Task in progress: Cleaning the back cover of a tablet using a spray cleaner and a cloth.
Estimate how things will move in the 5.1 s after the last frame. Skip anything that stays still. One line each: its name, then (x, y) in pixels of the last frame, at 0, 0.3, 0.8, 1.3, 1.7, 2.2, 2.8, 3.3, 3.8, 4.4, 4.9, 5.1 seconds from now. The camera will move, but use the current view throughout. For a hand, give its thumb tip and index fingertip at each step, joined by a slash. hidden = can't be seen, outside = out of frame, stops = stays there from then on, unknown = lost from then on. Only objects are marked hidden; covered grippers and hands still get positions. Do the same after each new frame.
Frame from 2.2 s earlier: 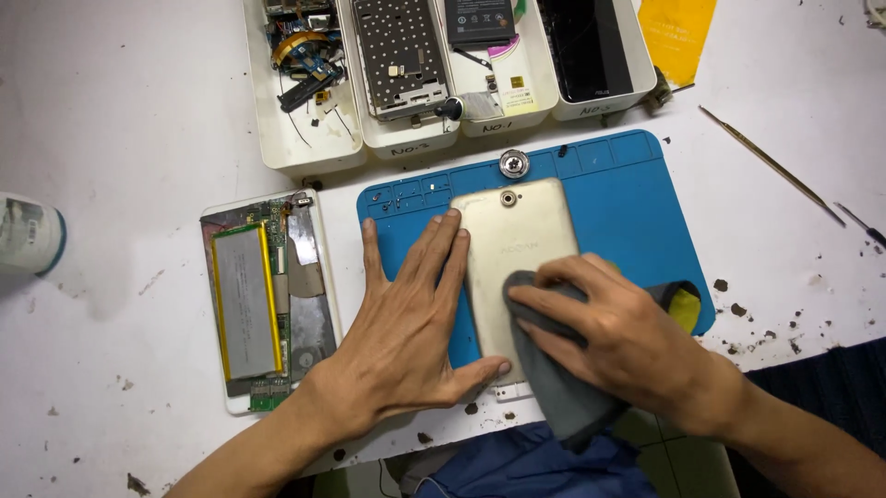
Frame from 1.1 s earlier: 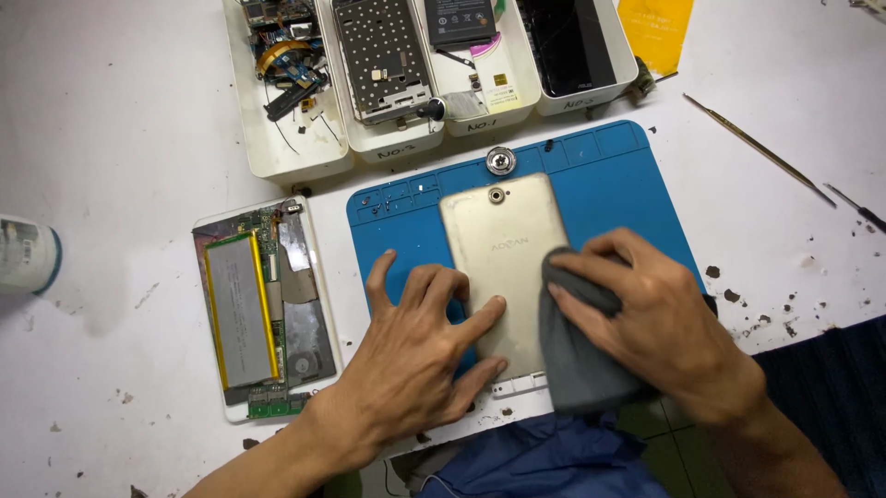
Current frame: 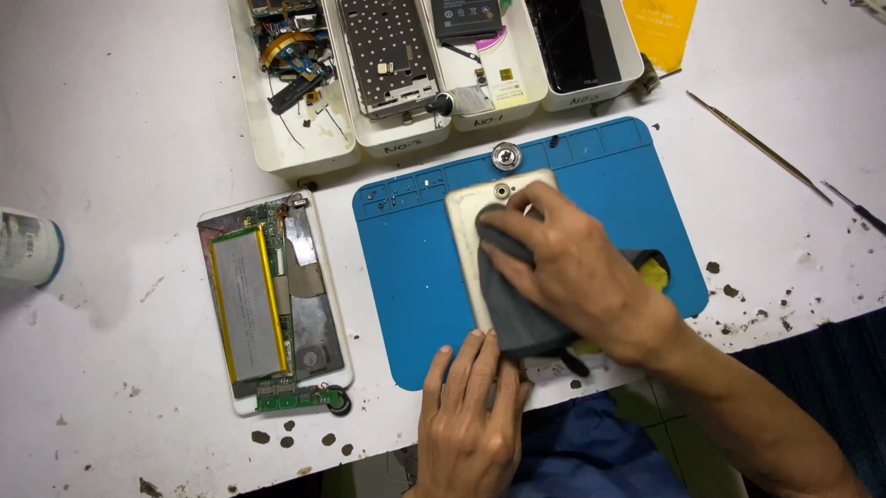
grey and yellow cloth: (533, 297) (531, 284) (544, 302) (501, 266) (503, 291) (534, 286) (524, 314) (520, 270) (509, 295) (533, 272) (538, 323) (547, 286)
left hand: (524, 379)/(513, 361) (521, 377)/(513, 349) (511, 373)/(511, 349) (515, 371)/(510, 345) (518, 373)/(512, 363) (518, 374)/(514, 349) (506, 379)/(505, 368) (515, 381)/(514, 346) (511, 381)/(513, 368) (518, 382)/(516, 351) (508, 387)/(511, 365) (520, 380)/(516, 350)
right hand: (484, 250)/(482, 213) (484, 232)/(486, 195) (504, 257)/(500, 221) (448, 214)/(447, 181) (453, 254)/(443, 223) (495, 238)/(490, 202) (477, 278)/(465, 245) (476, 214)/(472, 184) (458, 264)/(449, 233) (493, 227)/(488, 194) (479, 295)/(468, 263) (504, 240)/(499, 208)

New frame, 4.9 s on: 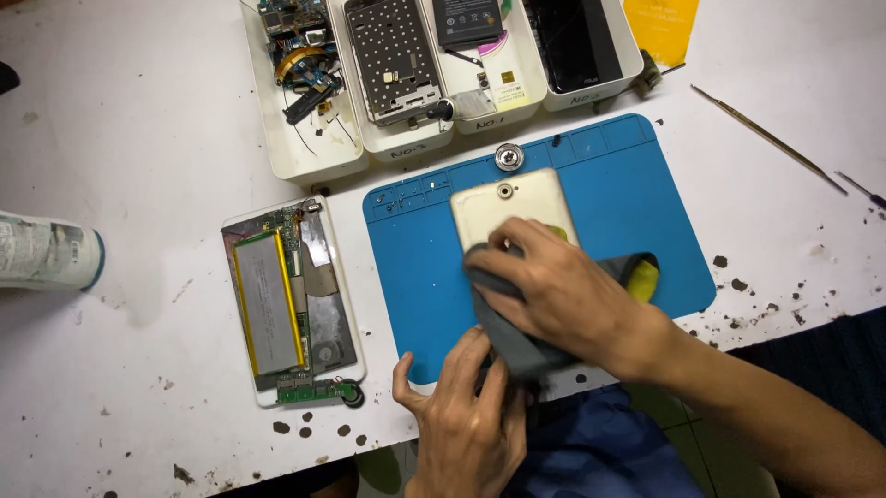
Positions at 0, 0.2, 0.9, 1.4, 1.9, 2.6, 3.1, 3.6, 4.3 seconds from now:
grey and yellow cloth: (537, 318) (545, 283) (565, 320) (531, 317) (572, 374) (580, 372) (556, 356) (580, 378) (582, 375)
left hand: (509, 381)/(511, 360) (521, 374)/(516, 345) (522, 377)/(494, 342) (515, 380)/(476, 350) (522, 373)/(476, 347) (524, 379)/(463, 285) (518, 383)/(451, 285) (524, 379)/(452, 285) (521, 379)/(468, 291)
right hand: (480, 292)/(469, 262) (503, 239)/(498, 208) (525, 273)/(520, 240) (479, 275)/(477, 239) (528, 356)/(510, 323) (537, 367)/(516, 340) (499, 338)/(477, 303) (531, 377)/(510, 351) (535, 373)/(513, 346)

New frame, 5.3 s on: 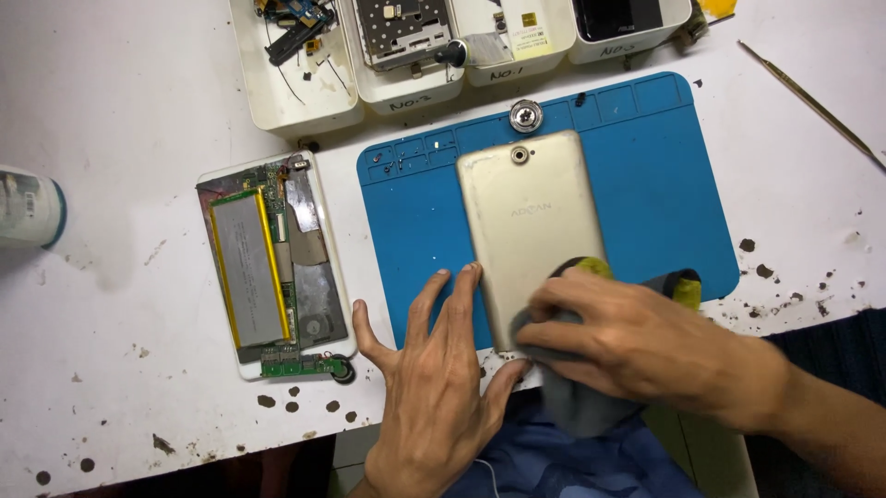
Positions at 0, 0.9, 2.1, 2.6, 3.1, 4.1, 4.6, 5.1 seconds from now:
grey and yellow cloth: (588, 362) (588, 312) (544, 291) (574, 267) (518, 232) (522, 225) (521, 260) (535, 246)
left hand: (522, 361)/(473, 271) (522, 362)/(499, 296) (504, 370)/(496, 298) (522, 364)/(498, 296) (519, 365)/(489, 337) (523, 358)/(497, 308) (503, 362)/(482, 348) (524, 364)/(491, 303)
right hand: (540, 364)/(519, 341) (540, 262)/(529, 231) (499, 273)/(468, 244) (546, 236)/(522, 198) (474, 206)/(450, 165) (486, 189)/(467, 148) (482, 242)/(456, 204) (501, 212)/(492, 172)

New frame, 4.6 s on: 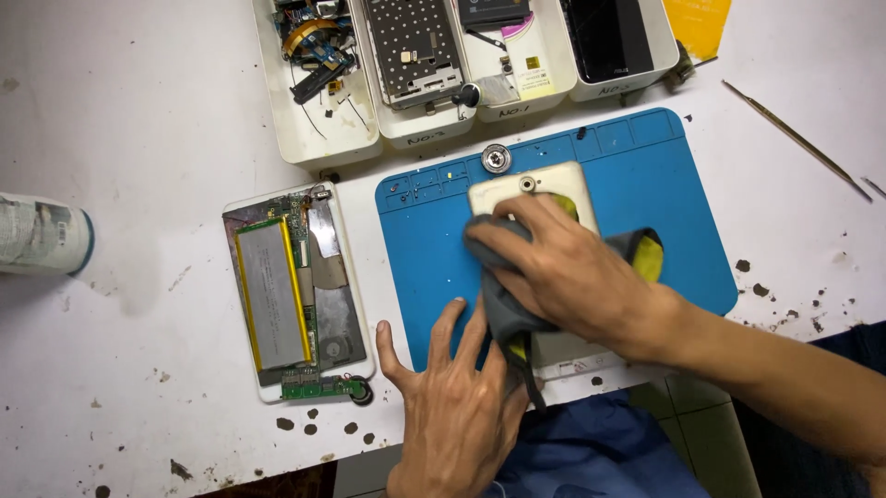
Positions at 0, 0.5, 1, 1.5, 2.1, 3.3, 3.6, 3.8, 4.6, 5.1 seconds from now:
grey and yellow cloth: (533, 284) (546, 270) (515, 256) (557, 289) (524, 278) (559, 275) (571, 303) (518, 262) (560, 316) (575, 294)
left hand: (517, 383)/(497, 369) (538, 385)/(505, 325) (536, 386)/(510, 322) (515, 390)/(508, 319) (538, 380)/(495, 380) (528, 387)/(508, 318) (529, 386)/(511, 314) (537, 377)/(509, 324) (533, 383)/(502, 309) (531, 387)/(496, 298)
right hand: (495, 267)/(471, 232) (513, 239)/(505, 202) (472, 236)/(468, 202) (524, 268)/(508, 231) (483, 267)/(470, 234) (526, 247)/(511, 208) (532, 274)/(513, 239) (475, 246)/(468, 214) (513, 299)/(491, 265) (536, 269)/(519, 232)

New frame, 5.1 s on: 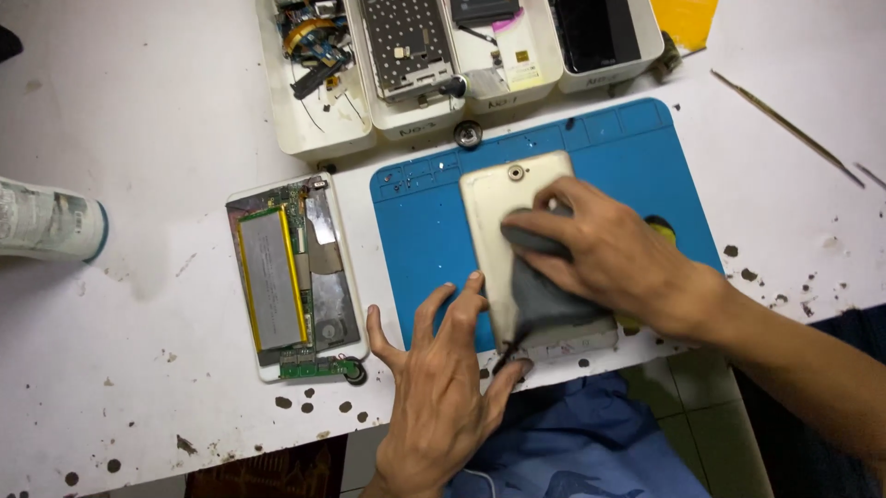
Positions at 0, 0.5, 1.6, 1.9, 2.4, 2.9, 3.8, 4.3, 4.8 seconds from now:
grey and yellow cloth: (561, 279) (550, 332) (610, 353) (594, 336) (604, 338) (569, 259) (571, 318) (555, 276) (517, 254)
left hand: (519, 371)/(483, 282) (482, 392)/(467, 279) (527, 369)/(506, 302) (525, 367)/(505, 305) (525, 370)/(505, 307) (523, 370)/(502, 303) (509, 382)/(505, 305) (521, 370)/(504, 305) (514, 372)/(499, 322)
right hand: (523, 256)/(507, 220) (515, 325)/(485, 288) (568, 345)/(538, 317) (546, 304)/(531, 272) (573, 304)/(548, 270) (534, 221)/(530, 189) (540, 297)/(513, 263) (527, 257)/(505, 215) (482, 249)/(458, 200)

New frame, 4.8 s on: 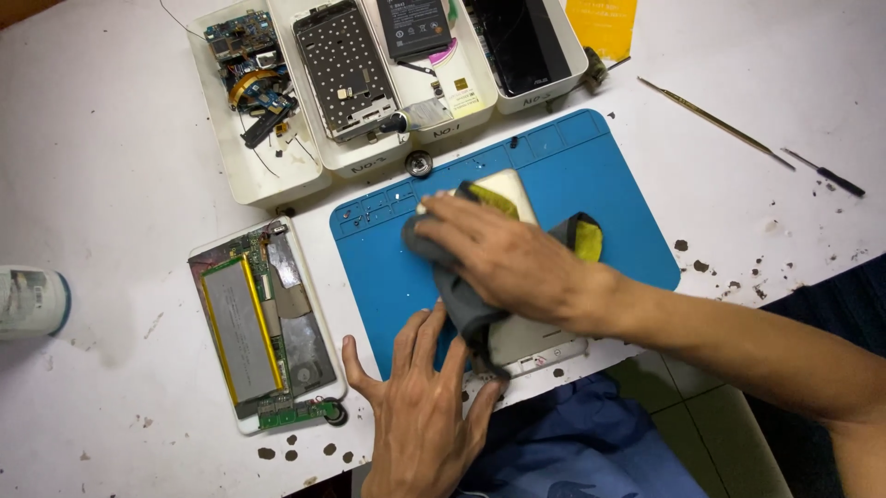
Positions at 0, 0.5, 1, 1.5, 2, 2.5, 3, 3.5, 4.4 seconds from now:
grey and yellow cloth: (482, 270) (511, 283) (470, 263) (500, 302) (524, 266) (507, 291) (582, 343) (559, 284) (563, 321)
left hand: (495, 386)/(474, 339) (499, 385)/(474, 321) (502, 378)/(472, 353) (494, 389)/(467, 344) (505, 380)/(475, 321) (501, 378)/(472, 328) (508, 376)/(476, 316) stops
right hand: (448, 269)/(417, 226) (492, 270)/(448, 235) (436, 242)/(400, 221) (473, 294)/(431, 264) (499, 245)/(472, 198) (465, 299)/(439, 232) (558, 344)/(529, 317) (560, 272)/(526, 225) (568, 318)/(505, 287)

